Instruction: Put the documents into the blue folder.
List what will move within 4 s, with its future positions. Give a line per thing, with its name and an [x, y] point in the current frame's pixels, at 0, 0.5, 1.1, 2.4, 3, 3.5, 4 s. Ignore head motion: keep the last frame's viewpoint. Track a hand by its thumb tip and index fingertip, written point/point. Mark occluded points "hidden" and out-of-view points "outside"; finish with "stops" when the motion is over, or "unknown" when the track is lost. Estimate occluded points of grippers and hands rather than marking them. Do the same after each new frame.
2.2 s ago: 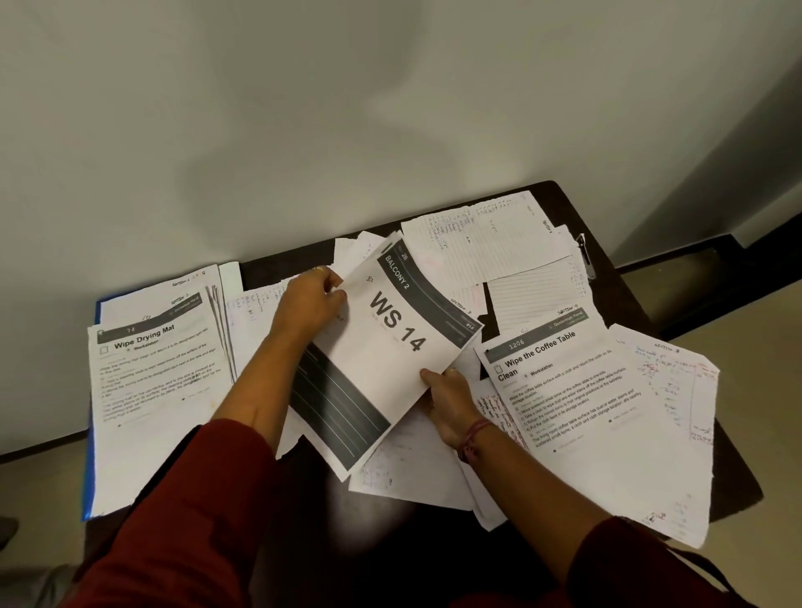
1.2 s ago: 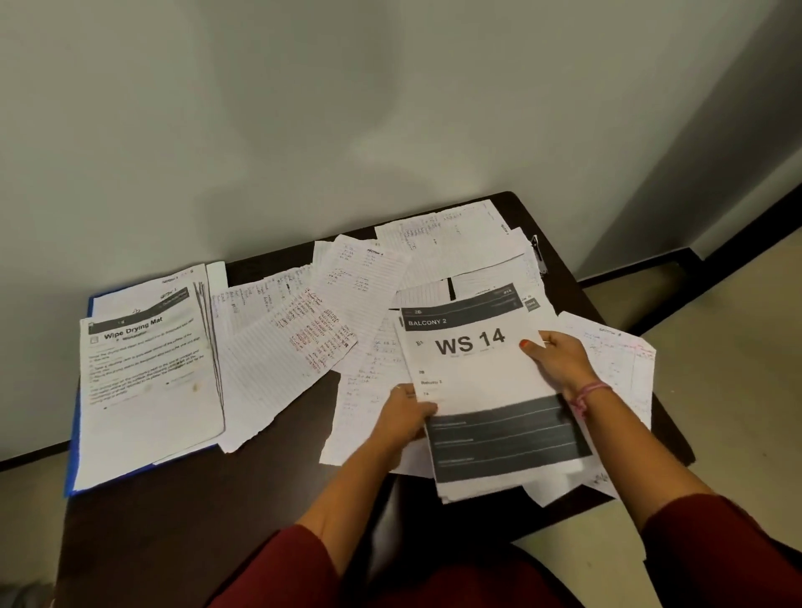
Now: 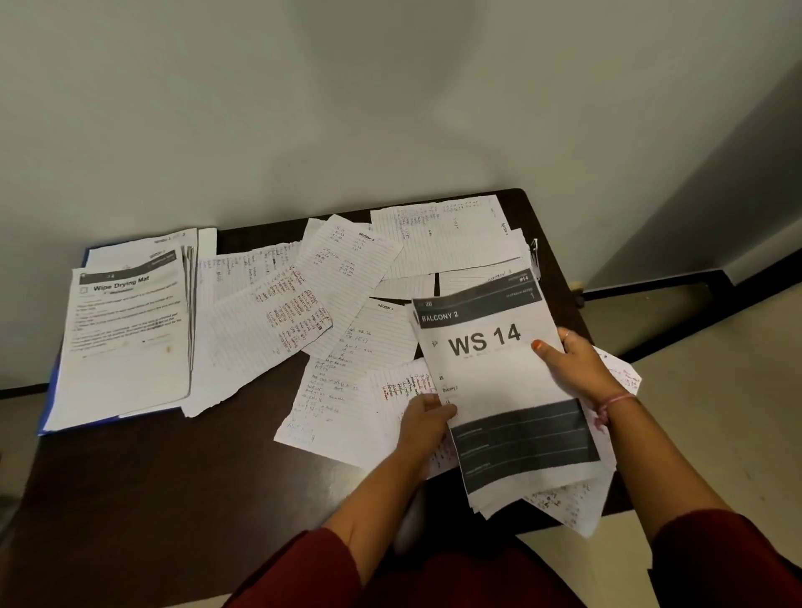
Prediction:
printed paper stack with WS 14 cover: [504, 389] [365, 327] [254, 332] [241, 335] [238, 335] [238, 327] [253, 323]
left hand: [453, 407]/[450, 405] [316, 336]/[300, 315] [190, 345]/[162, 327] [173, 363]/[159, 348] [178, 359]/[170, 341] [180, 351]/[176, 336] [192, 328]/[193, 316]
right hand: [533, 338]/[530, 330] [419, 299]/[424, 281] [319, 310]/[332, 288] [307, 323]/[317, 305] [304, 321]/[305, 306] [308, 325]/[310, 310] [320, 308]/[320, 286]

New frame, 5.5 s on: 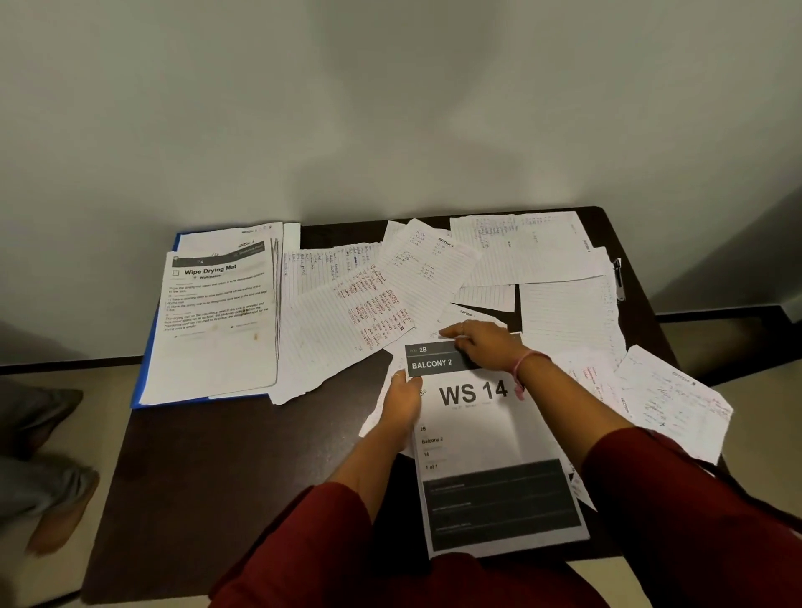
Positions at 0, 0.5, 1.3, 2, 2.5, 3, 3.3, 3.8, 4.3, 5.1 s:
printed paper stack with WS 14 cover: [486, 445] [495, 446] [446, 411] [263, 351] [215, 330] [224, 330] [218, 330] [210, 330] stops
sheet with dense red handwriting: [586, 386] [586, 386] [586, 386] [586, 386] [586, 386] [586, 386] [586, 386] [586, 386] [582, 404] [479, 406]
mostly blank lined Section 2 sheet: hidden hidden hidden hidden hidden hidden hidden [479, 415] [479, 415] [563, 388]
left hand: [418, 378]/[423, 373] [423, 372]/[421, 373] [373, 347]/[383, 343] [202, 376]/[210, 365] [143, 337]/[152, 331] [164, 338]/[161, 333] [166, 328]/[145, 309] [250, 344]/[245, 315] [367, 398]/[366, 368] [474, 417]/[451, 374]
right hand: [459, 337]/[441, 333] [449, 347]/[437, 346] [487, 374]/[496, 383] [315, 342]/[309, 334] [253, 325]/[263, 313] [264, 329]/[277, 314] [277, 330]/[290, 321] [368, 355]/[366, 345] [483, 402]/[492, 379] [484, 410]/[481, 386]

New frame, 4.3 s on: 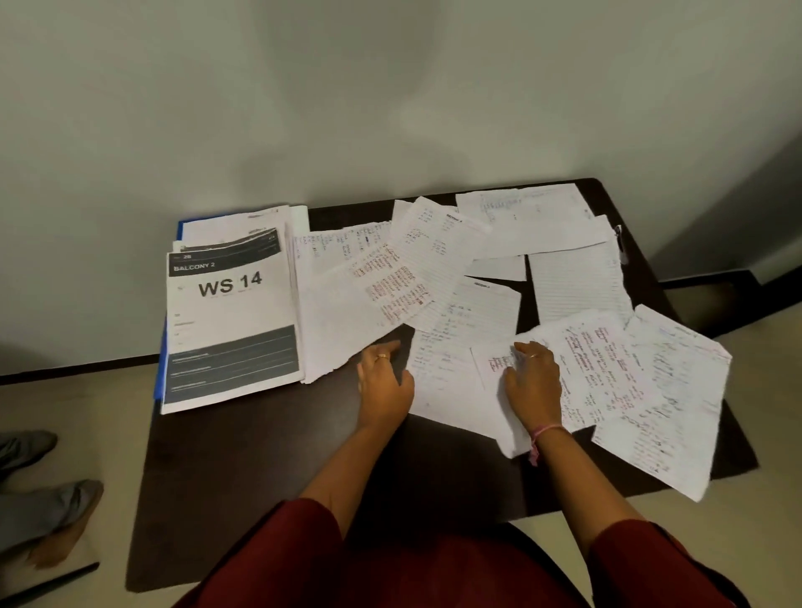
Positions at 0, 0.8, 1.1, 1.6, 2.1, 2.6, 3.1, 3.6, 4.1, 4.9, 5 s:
sheet with dense red handwriting: [589, 371] [513, 379] [498, 375] [482, 361] [485, 363] [488, 362] [489, 361] [507, 379] [497, 388] stops
lined Section 1 sheet with blue handwriting: [457, 355] [457, 355] [457, 355] [457, 355] [457, 355] [457, 355] [457, 355] [457, 355] [456, 364] [463, 372] [461, 372]
mostly blank lined Section 2 sheet: [499, 395] [576, 355] [565, 356] [550, 356] [551, 346] [555, 347] [561, 345] [567, 330] stops
sheet with red and blue handwritten table: [668, 399] [668, 399] [668, 399] [668, 399] [668, 399] [668, 399] [644, 383] stops
left hand: [402, 372]/[397, 344] [503, 384]/[476, 345] [509, 391]/[481, 352] [502, 383]/[460, 353] [504, 386]/[460, 354] [507, 388]/[458, 355] [509, 387]/[459, 355] [524, 404]/[463, 373] [453, 370]/[415, 362] [434, 359]/[431, 369] [428, 354]/[422, 361]
right hand: [509, 370]/[515, 348] [511, 377]/[505, 355] [569, 364]/[557, 351] [564, 379]/[567, 363] [551, 378]/[549, 362] [563, 383]/[567, 355] [579, 386]/[585, 359] [552, 372]/[552, 350] [517, 400]/[530, 363] [517, 399]/[531, 370] [516, 400]/[531, 369]

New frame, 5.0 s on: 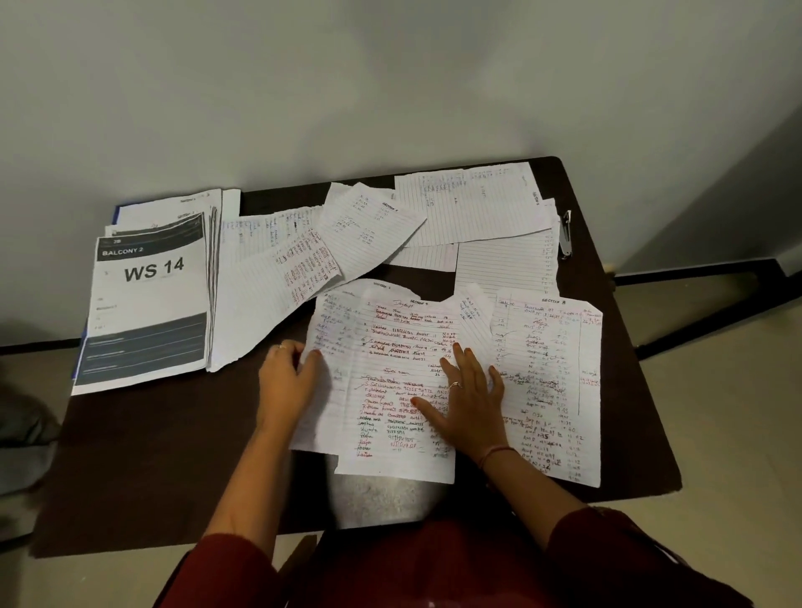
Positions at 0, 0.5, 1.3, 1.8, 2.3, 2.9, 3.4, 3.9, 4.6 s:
sheet with dense red handwriting: [401, 389] [401, 389] [361, 396] [342, 423] stops
lined Section 1 sheet with blue handwriting: [332, 370] [281, 371] [207, 346] [319, 386] [322, 403] [317, 405] [304, 408] [260, 360] [381, 353]
mostly blank lined Section 2 sheet: [471, 320] [471, 320] [431, 333] [435, 344] [435, 344] [420, 347] [451, 283] [471, 317] [490, 386]
left hand: [312, 348]/[309, 356] [240, 343]/[247, 337] [174, 345]/[178, 339] [308, 385]/[311, 383] [311, 396]/[313, 394] [308, 398]/[311, 395] [301, 385]/[307, 395] [271, 367]/[278, 364] [365, 358]/[382, 361]
right hand: [415, 398]/[445, 366] [415, 399]/[443, 367] [369, 395]/[395, 356] [452, 362]/[484, 346] [453, 370]/[476, 359] [439, 364]/[443, 361] [524, 250]/[520, 237] [539, 266]/[552, 237] [519, 329]/[511, 298]

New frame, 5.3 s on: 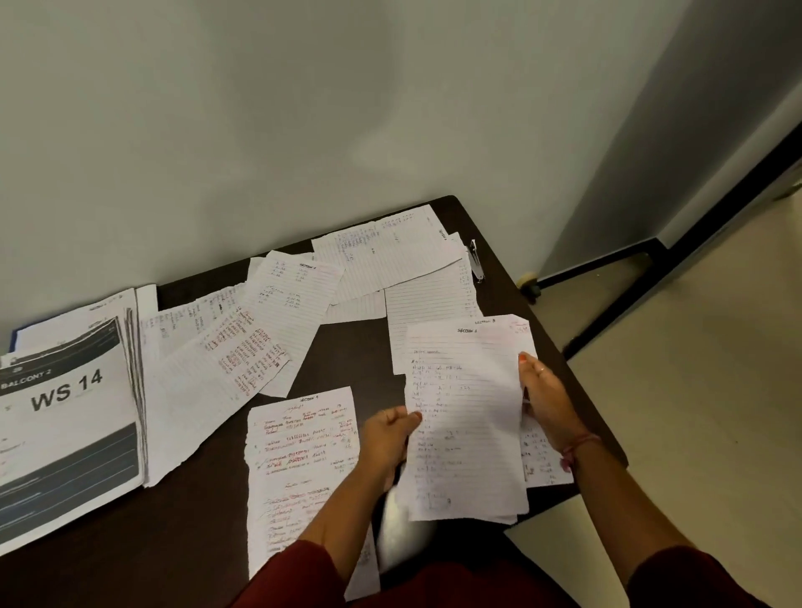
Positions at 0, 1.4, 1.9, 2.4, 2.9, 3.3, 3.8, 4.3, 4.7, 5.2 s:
sheet with dense red handwriting: [307, 489] [307, 489] [307, 489] [285, 515] hidden hidden hidden hidden hidden hidden
lined Section 1 sheet with blue handwriting: [464, 420] [486, 415] [428, 424] [363, 455] [310, 497] [303, 504] [284, 466] [310, 448] [346, 393] [366, 359]
sheet with red and blue handwritten table: [533, 420] [546, 442] [417, 533] [341, 555] hidden hidden hidden hidden hidden hidden
lined sheet with two short blue columns: [288, 313] [288, 313] [288, 313] [288, 313] [288, 313] [288, 313] [288, 313] [288, 313] [288, 313] [296, 298]
left hand: [420, 418]/[422, 421] [453, 411]/[451, 396] [392, 426]/[384, 409] [242, 464]/[243, 447] [249, 447]/[240, 435] [246, 448]/[253, 439] [225, 426]/[234, 417] [229, 349]/[247, 341] [249, 308]/[274, 321] [285, 293]/[248, 281]
right hand: [520, 357]/[509, 356] [504, 364]/[519, 353] [447, 383]/[456, 361] [385, 424]/[397, 401] [336, 451]/[343, 421] [328, 457]/[346, 421] [308, 444]/[316, 425] [332, 414]/[333, 400] [367, 367]/[364, 357] [383, 336]/[383, 324]

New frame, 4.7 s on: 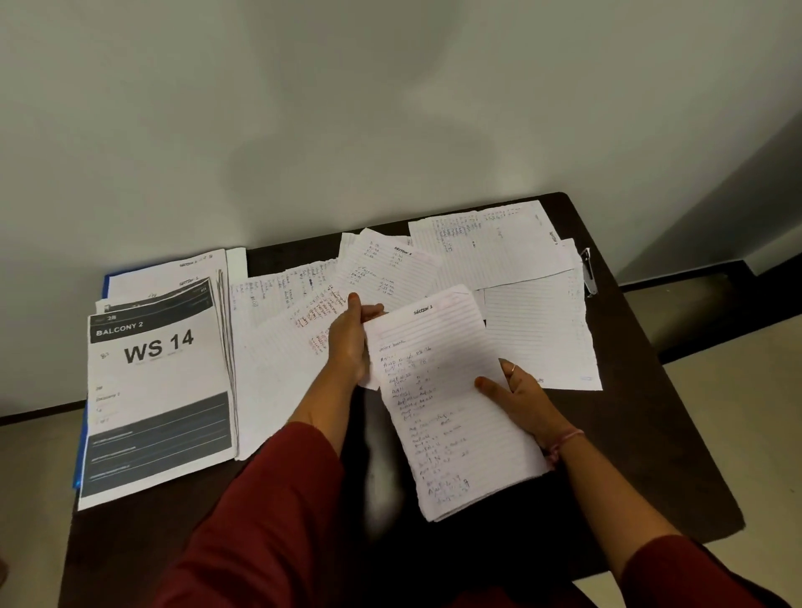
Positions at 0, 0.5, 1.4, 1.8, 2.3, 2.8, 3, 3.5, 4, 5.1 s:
lined Section 1 sheet with blue handwriting: [451, 401] [465, 364] [471, 360] [485, 351] [422, 373] [350, 417] [343, 415] [341, 417] [350, 409] [400, 424]
lined sheet with two short blue columns: [388, 273] [387, 282] [392, 274] [394, 203] [320, 246] [299, 263] [276, 475] hidden hidden hidden
left hand: [356, 295]/[380, 312] [380, 278]/[341, 259] [367, 245]/[360, 247] [353, 185]/[339, 185] [266, 243]/[284, 234] [261, 351]/[281, 331] [265, 373]/[284, 354] [288, 388]/[290, 370] [301, 382]/[304, 371] [364, 421]/[360, 408]
right hand: [478, 379]/[473, 366] [487, 343]/[485, 329] [492, 341]/[491, 329] [513, 338]/[515, 322] [459, 361]/[458, 330] [389, 395]/[391, 363] [380, 397]/[385, 366] [371, 398]/[390, 351] [399, 414]/[398, 402] [462, 436]/[462, 428]

